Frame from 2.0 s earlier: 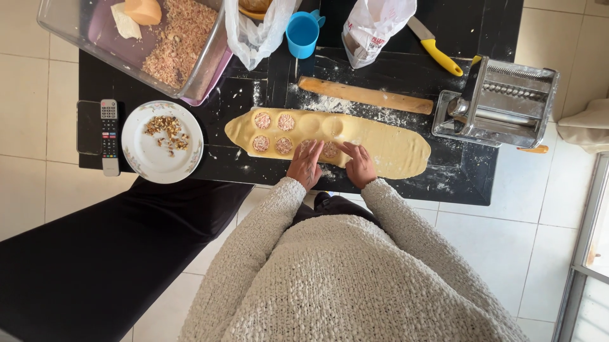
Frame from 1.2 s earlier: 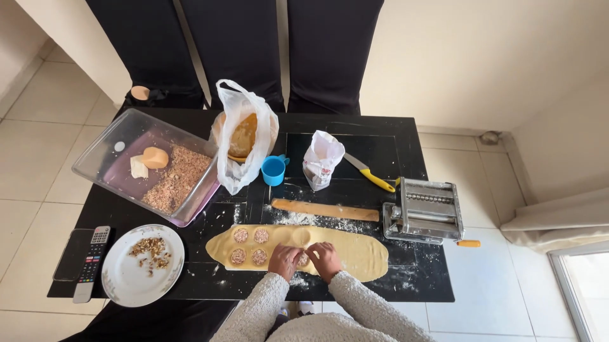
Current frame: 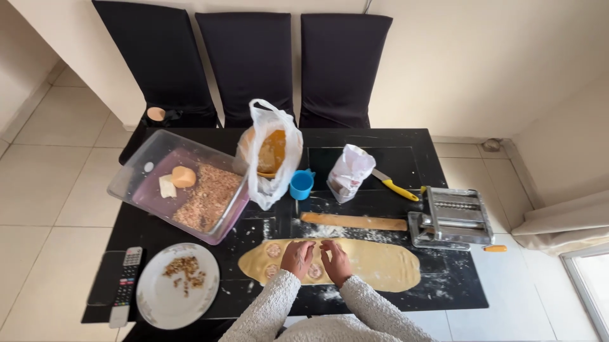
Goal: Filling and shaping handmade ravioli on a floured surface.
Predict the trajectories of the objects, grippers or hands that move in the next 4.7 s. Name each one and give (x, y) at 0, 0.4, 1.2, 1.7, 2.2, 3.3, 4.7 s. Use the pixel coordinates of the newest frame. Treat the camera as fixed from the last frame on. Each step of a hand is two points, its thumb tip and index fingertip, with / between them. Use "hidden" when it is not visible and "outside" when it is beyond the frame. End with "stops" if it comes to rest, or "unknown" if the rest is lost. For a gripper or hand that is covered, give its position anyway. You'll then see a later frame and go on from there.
small metal spoon: hidden hidden hidden hidden hidden (248, 221) (249, 245)
left hand: (312, 249)/(313, 245) (282, 238)/(284, 233) (219, 230)/(207, 215) (225, 238)/(218, 226) (223, 241)/(216, 229) (238, 249)/(215, 228) (245, 263)/(213, 228)
right hand: (323, 251)/(323, 242) (295, 242)/(297, 235) (226, 233)/(225, 224) (231, 247)/(241, 248) (227, 247)/(233, 249) (260, 216)/(256, 215) (252, 238)/(250, 242)

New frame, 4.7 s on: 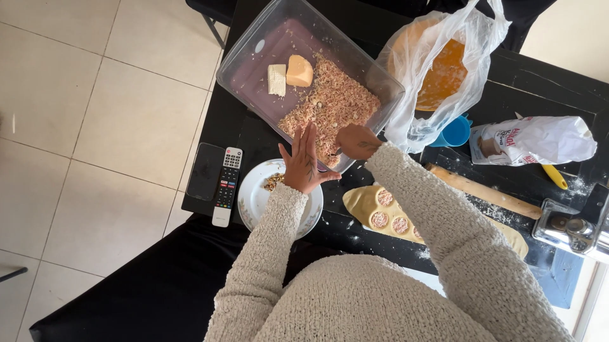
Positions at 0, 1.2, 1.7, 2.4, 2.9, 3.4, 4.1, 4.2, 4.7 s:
small metal spoon: (339, 150) (354, 136) (352, 139) (350, 141) (354, 137) (358, 140) (395, 158) (412, 167) (418, 206)
spoonful of pink minced filling: hidden hidden hidden hidden (337, 128) (336, 128) (377, 145) (395, 154) (405, 193)
left hand: (341, 182)/(312, 126) (329, 127)/(328, 112) (348, 122)/(342, 100) (344, 115)/(339, 87) (337, 118)/(347, 116) (328, 114)/(331, 116) (352, 142)/(351, 125) (364, 148)/(366, 133) (393, 190)/(397, 170)
right hand: (345, 144)/(339, 146) (364, 138)/(359, 138) (361, 142)/(356, 141) (361, 143)/(354, 142) (367, 143)/(360, 141) (370, 146)/(364, 143) (406, 167)/(400, 160) (423, 175)/(416, 168) (427, 212)/(421, 208)

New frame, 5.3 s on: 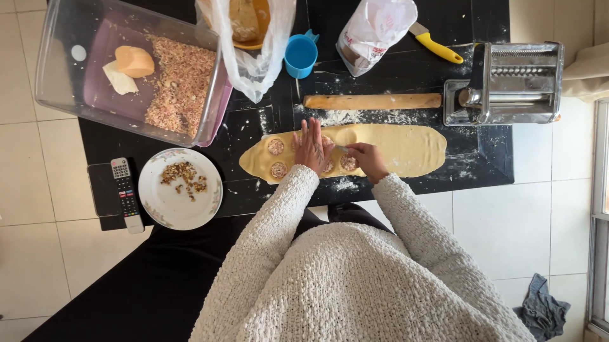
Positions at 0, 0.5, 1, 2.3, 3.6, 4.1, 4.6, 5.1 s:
small metal spoon: (343, 148) (339, 150) (338, 151) (348, 147) (350, 138) (268, 125) (197, 124) hidden
spoonful of pink minced filling: (326, 143) (329, 142) hidden hidden hidden hidden hidden (277, 193)
left hand: (334, 143)/(316, 119) (333, 141)/(315, 118) (331, 141)/(315, 119) (330, 140)/(315, 119) (333, 131)/(309, 106) (243, 123)/(225, 122) (187, 117)/(183, 115) (181, 123)/(179, 120)
right hand: (349, 150)/(345, 148) (346, 152)/(343, 150) (347, 152)/(346, 151) (356, 143)/(349, 142) (366, 137)/(356, 136) (283, 122)/(275, 120) (199, 125)/(196, 118) (184, 139)/(192, 135)

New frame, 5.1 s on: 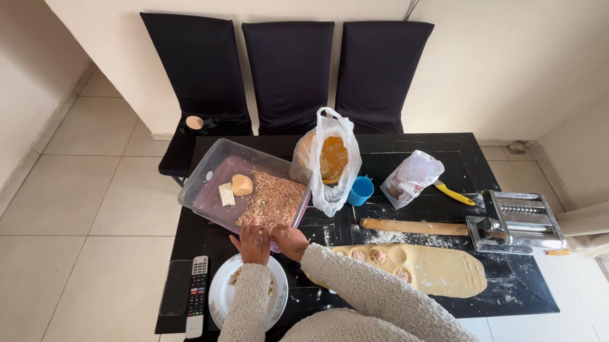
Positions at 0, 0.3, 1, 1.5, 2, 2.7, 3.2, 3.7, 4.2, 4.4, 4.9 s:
left hand: (266, 230)/(263, 228) (269, 229)/(267, 227) (280, 225)/(279, 221) (286, 222)/(284, 220) (288, 224)/(286, 219) (260, 249)/(246, 237) (269, 270)/(260, 254) (261, 267)/(256, 254) (257, 274)/(259, 268) stops
right hand: (271, 239)/(275, 237) (271, 235)/(279, 232) (282, 225)/(283, 222) (296, 225)/(292, 222) (300, 228)/(296, 226) (281, 250)/(278, 245) (279, 262)/(272, 253) (275, 265)/(269, 258) (266, 269)/(261, 268) stops

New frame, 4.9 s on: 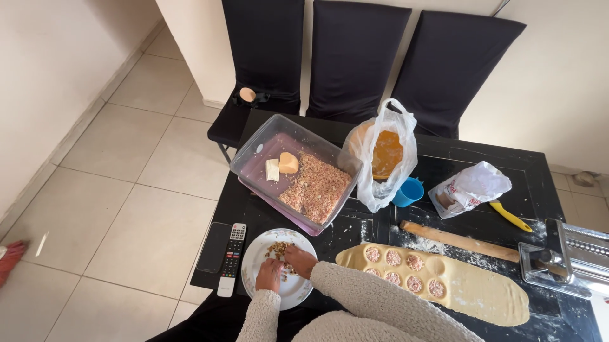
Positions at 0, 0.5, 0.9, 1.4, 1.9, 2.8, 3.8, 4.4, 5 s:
left hand: (282, 266)/(283, 264) (278, 265)/(277, 261) (276, 263)/(273, 259) (279, 261)/(275, 255) (272, 264)/(272, 258) (269, 267)/(266, 263) (273, 272)/(269, 267) (287, 267)/(286, 260) (356, 268)/(354, 264)
right hand: (292, 263)/(288, 262) (288, 265)/(286, 263) (289, 267)/(289, 264) (286, 266)/(286, 266) (280, 271)/(272, 261) (280, 277)/(282, 274) (281, 268)/(278, 268) (290, 259)/(291, 257) (356, 269)/(358, 266)

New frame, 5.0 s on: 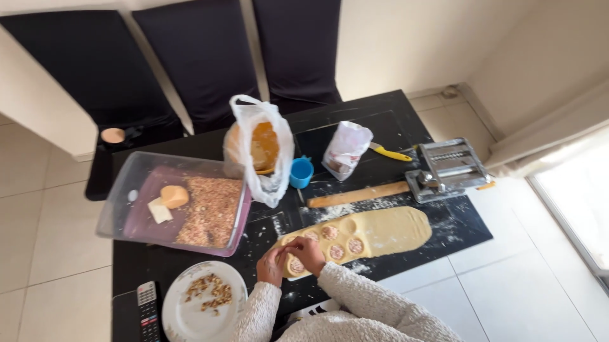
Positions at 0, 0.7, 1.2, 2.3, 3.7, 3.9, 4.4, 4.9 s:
left hand: (285, 249)/(283, 246) (361, 215)/(357, 215) (362, 209)/(365, 205) (347, 228)/(346, 222) (335, 233)/(335, 225) (338, 239)/(335, 227) (344, 248)/(339, 229) (341, 246)/(339, 228)
right hand: (287, 250)/(288, 246) (365, 217)/(360, 215) (372, 211)/(368, 214) (351, 228)/(352, 227) (349, 249)/(345, 229) (348, 249)/(344, 230) (346, 248)/(343, 232) (355, 240)/(351, 229)

